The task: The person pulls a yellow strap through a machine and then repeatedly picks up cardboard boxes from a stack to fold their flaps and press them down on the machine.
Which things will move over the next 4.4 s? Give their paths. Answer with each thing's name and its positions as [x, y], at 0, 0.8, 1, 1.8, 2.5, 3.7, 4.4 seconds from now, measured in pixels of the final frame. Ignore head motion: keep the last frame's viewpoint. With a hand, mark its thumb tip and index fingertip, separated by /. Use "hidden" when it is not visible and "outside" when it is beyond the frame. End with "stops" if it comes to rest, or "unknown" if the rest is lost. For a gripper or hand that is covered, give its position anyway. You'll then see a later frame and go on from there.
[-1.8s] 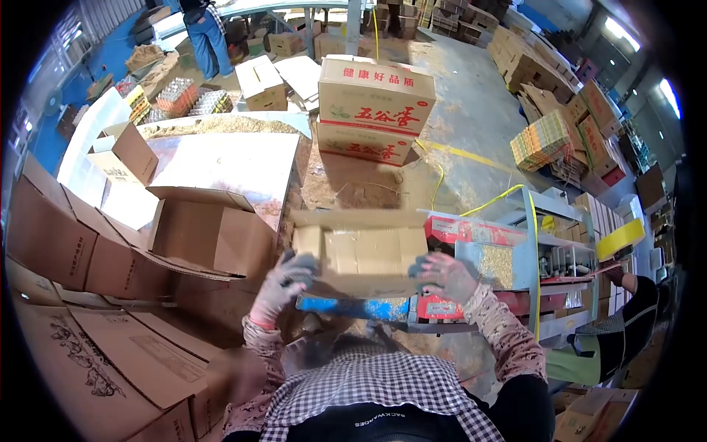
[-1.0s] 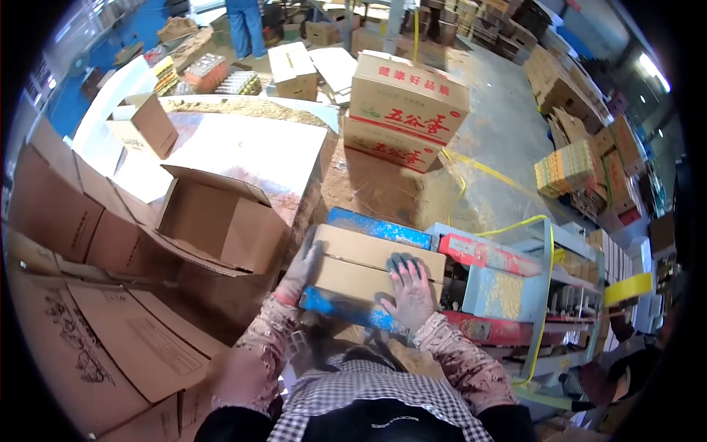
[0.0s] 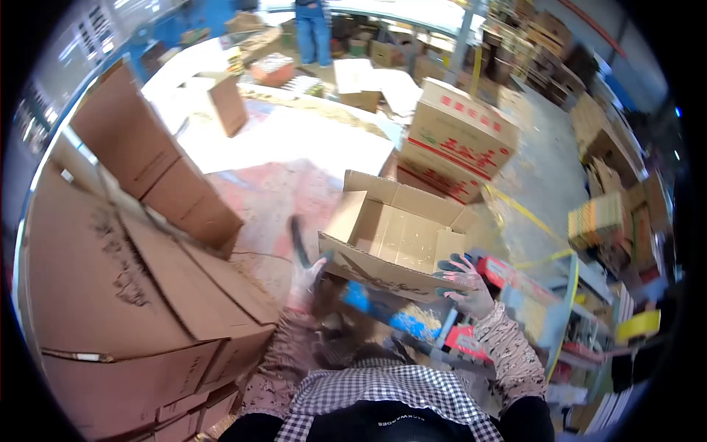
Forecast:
brown cardboard box: [395, 240] [417, 267] [423, 274] [485, 284] hidden hidden hidden
brown cardboard box: [218, 103] [218, 103] [218, 103] [218, 103] [212, 94] [298, 164] [382, 218]
left hand: [327, 251]/[305, 223] [395, 255]/[388, 231] [383, 255]/[396, 237] [462, 284]/[467, 265] [239, 86]/[218, 80] [330, 183]/[332, 189] [320, 188]/[312, 171]
right hand: [443, 298]/[440, 280] [453, 269]/[475, 247] [438, 297]/[456, 270] [446, 307]/[457, 277] [320, 180]/[323, 160] [338, 236]/[354, 197] [419, 259]/[428, 234]

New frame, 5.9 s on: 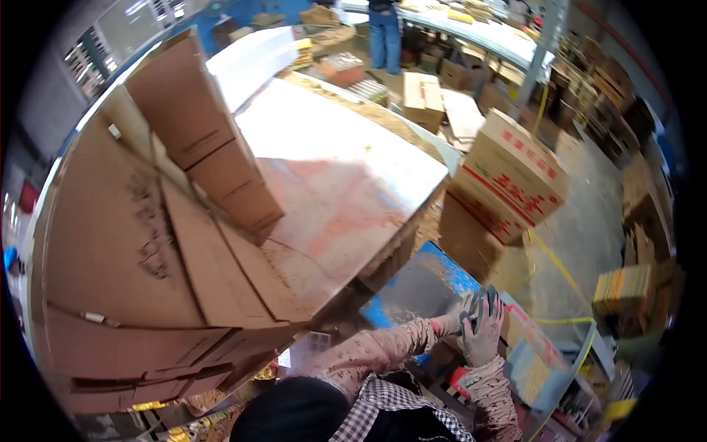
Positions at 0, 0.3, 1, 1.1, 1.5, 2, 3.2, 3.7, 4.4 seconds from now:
brown cardboard box: [182, 99] [182, 99] [194, 89] [220, 81] [324, 94] [378, 77] [587, 286] [546, 349] [518, 306]
brown cardboard box: [226, 175] [226, 175] [236, 163] [256, 155] [323, 191] [337, 192] [353, 165] stops
brown cardboard box: [254, 213] [254, 213] [257, 202] [279, 194] [341, 229] [344, 229] [327, 192] stops
left hand: [477, 314]/[481, 291] [293, 212]/[290, 213] [266, 194]/[259, 201] [280, 194]/[270, 201] [386, 249]/[353, 242] [429, 241]/[438, 233] [418, 210]/[421, 201] [408, 295]/[417, 286] [416, 285]/[416, 280]
right hand: [463, 322]/[483, 297] [383, 265]/[394, 232] [262, 166]/[270, 141] [277, 155]/[280, 136] [385, 188]/[383, 162] [356, 93]/[398, 8] unknown

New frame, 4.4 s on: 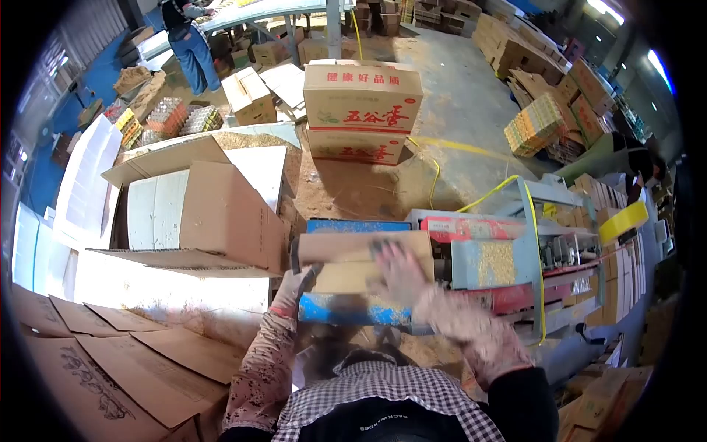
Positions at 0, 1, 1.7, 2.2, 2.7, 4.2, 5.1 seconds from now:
brown cardboard box: [193, 210] [316, 196] [362, 256] [384, 257] [425, 270] hidden hidden
brown cardboard box: [197, 245] [197, 245] [197, 245] [197, 245] [197, 244] [389, 262] [456, 264]
left hand: [316, 270]/[315, 264] [242, 262]/[246, 245] [315, 264]/[295, 241] [340, 256]/[328, 235] [262, 296]/[254, 287] [342, 253]/[335, 238] [325, 214]/[313, 199]
right hand: [377, 270]/[382, 237] [410, 248]/[417, 213] [394, 268]/[392, 246] [398, 285]/[409, 253] [216, 292]/[211, 265] [395, 283]/[411, 254] [420, 365]/[427, 344]

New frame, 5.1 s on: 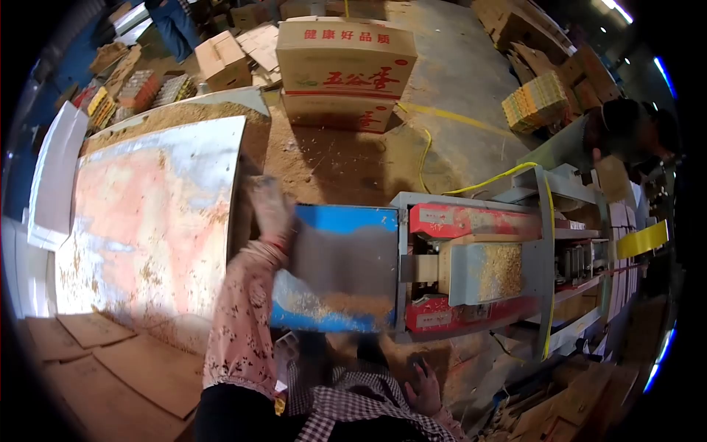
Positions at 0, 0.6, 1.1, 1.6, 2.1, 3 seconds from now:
stack of open cardboard boxes: [110, 387] [110, 387] [110, 387] [148, 429] [150, 421] [145, 375]
left hand: [290, 199]/[275, 181] [271, 378]/[260, 370] outside outside outside outside
right hand: [403, 387]/[413, 365] [371, 392]/[356, 374] unknown

